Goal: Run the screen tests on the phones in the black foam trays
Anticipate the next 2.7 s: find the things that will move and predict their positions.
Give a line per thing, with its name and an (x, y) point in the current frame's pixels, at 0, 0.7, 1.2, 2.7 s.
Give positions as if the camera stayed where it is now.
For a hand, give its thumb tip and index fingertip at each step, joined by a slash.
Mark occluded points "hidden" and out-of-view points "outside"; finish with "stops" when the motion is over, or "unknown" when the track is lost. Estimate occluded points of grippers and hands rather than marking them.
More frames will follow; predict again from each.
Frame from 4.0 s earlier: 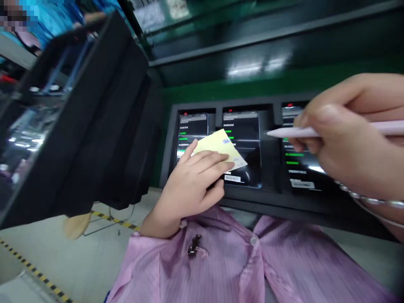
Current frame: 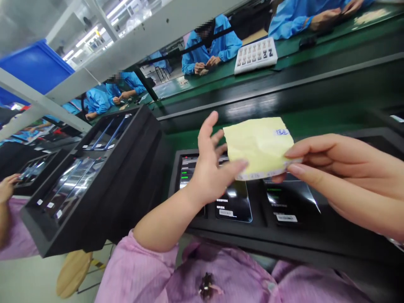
yellow sticker sheet: (260, 148) (245, 145) (227, 125) (225, 132)
small white label sticker: (293, 163) hidden hidden (236, 193)
left hand: (243, 153)/(227, 117) (229, 141)/(230, 117) (201, 122)/(209, 114) (207, 126)/(213, 118)

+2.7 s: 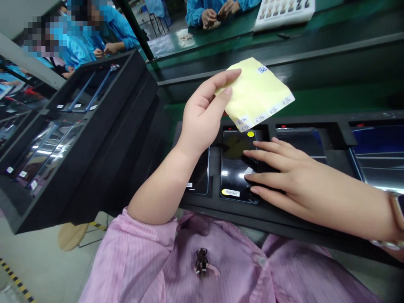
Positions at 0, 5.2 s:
small white label sticker: (249, 173) (276, 184)
left hand: (233, 81)/(239, 72) (239, 189)/(267, 154)
right hand: (256, 187)/(246, 179) (314, 267)/(303, 254)

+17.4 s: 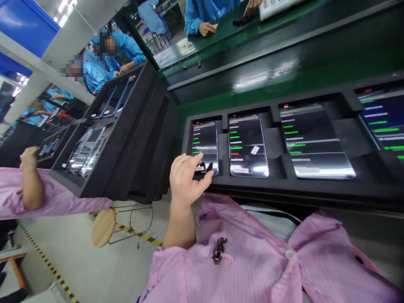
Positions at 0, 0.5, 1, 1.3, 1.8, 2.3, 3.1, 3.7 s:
left hand: (210, 168)/(204, 155) (232, 176)/(228, 161) (242, 174)/(237, 159) (242, 175)/(235, 152) (228, 165)/(218, 138) (217, 152)/(197, 130) (260, 160)/(253, 130) (264, 178)/(281, 169)

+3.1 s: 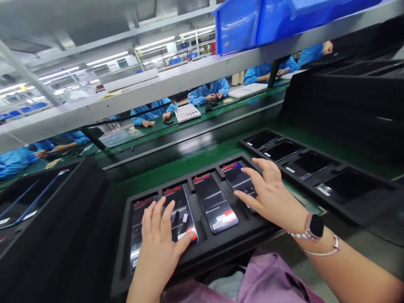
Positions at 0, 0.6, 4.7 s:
left hand: (184, 226)/(172, 203) (190, 244)/(196, 231) (176, 239)/(164, 215)
right hand: (237, 192)/(244, 169) (237, 201)/(233, 190) (218, 229)/(210, 193)

